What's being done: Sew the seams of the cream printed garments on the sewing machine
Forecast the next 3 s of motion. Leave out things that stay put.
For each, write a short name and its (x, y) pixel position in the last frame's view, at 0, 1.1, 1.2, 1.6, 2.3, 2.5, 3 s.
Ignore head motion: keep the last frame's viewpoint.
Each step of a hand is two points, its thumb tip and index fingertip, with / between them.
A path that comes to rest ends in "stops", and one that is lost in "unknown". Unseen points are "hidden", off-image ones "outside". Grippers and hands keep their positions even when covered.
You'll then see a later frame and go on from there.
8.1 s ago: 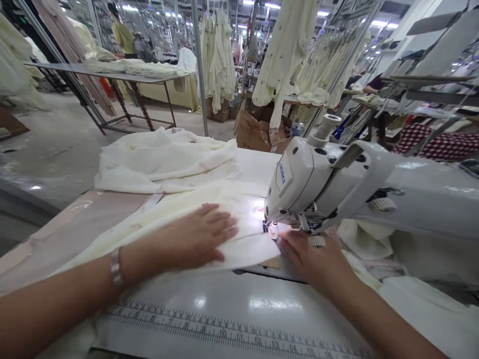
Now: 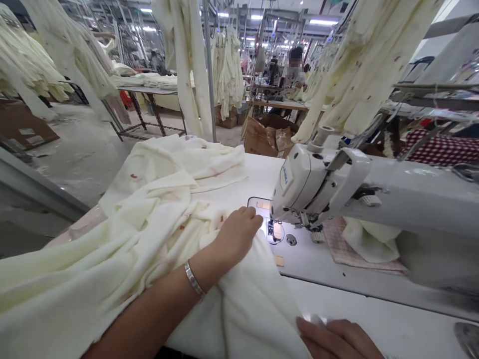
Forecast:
cream printed garment: (165, 254) (187, 254) (190, 256) (197, 254) (183, 228) (182, 211) (179, 222)
left hand: (254, 226)/(256, 231) (277, 269)/(275, 255) (286, 288)/(280, 269) (285, 301)/(278, 273) (267, 254)/(267, 234) (264, 226)/(265, 211) (262, 238)/(255, 213)

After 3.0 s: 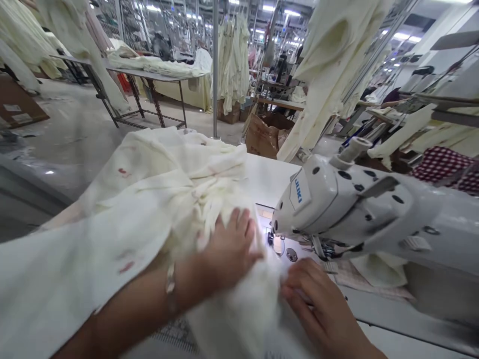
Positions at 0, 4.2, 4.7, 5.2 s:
cream printed garment: (168, 229) (152, 274) (172, 254) (177, 272)
left hand: (260, 252)/(255, 222) (275, 301)/(271, 261) (277, 281)/(274, 259) unknown

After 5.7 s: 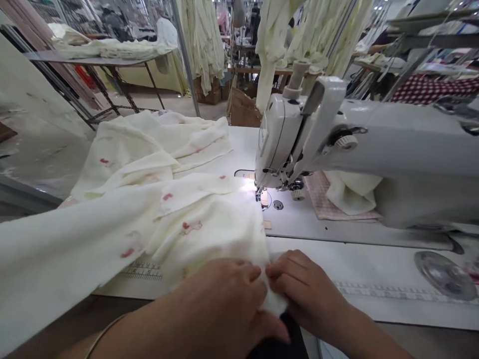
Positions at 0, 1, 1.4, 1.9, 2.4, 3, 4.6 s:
cream printed garment: (168, 229) (162, 227) (161, 203) (150, 187) (139, 242) (111, 263) (159, 257)
left hand: (276, 316)/(263, 294) (263, 267)/(267, 236) (254, 228)/(257, 211) (250, 184)/(249, 172) (249, 267)/(248, 261) (234, 287)/(236, 303) (242, 206)/(241, 211)
right hand: (280, 279)/(272, 291) (278, 275)/(269, 271) (268, 239)/(260, 236) (263, 210)/(256, 207) (272, 314)/(267, 319) (274, 344)/(264, 292) (280, 281)/(262, 270)

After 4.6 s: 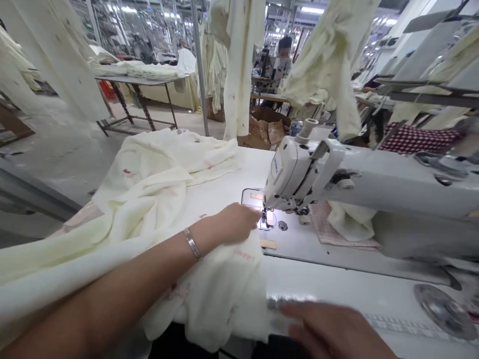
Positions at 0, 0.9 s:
cream printed garment: (172, 269) (172, 242)
left hand: (250, 225)/(250, 230) (264, 253)/(263, 232)
right hand: (287, 304)/(270, 291) (278, 243)/(270, 241)

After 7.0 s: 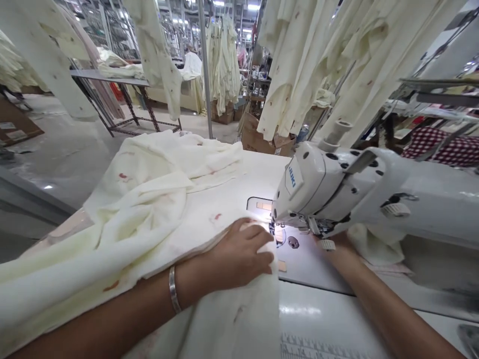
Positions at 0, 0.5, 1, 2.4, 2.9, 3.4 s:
cream printed garment: (168, 254) (183, 233) (180, 231) (156, 239) (155, 241) (152, 244)
left hand: (270, 265)/(269, 258) (270, 235)/(265, 238) (268, 231)/(263, 237) (255, 249)/(253, 255) (249, 236)/(241, 250) (249, 242)/(242, 254)

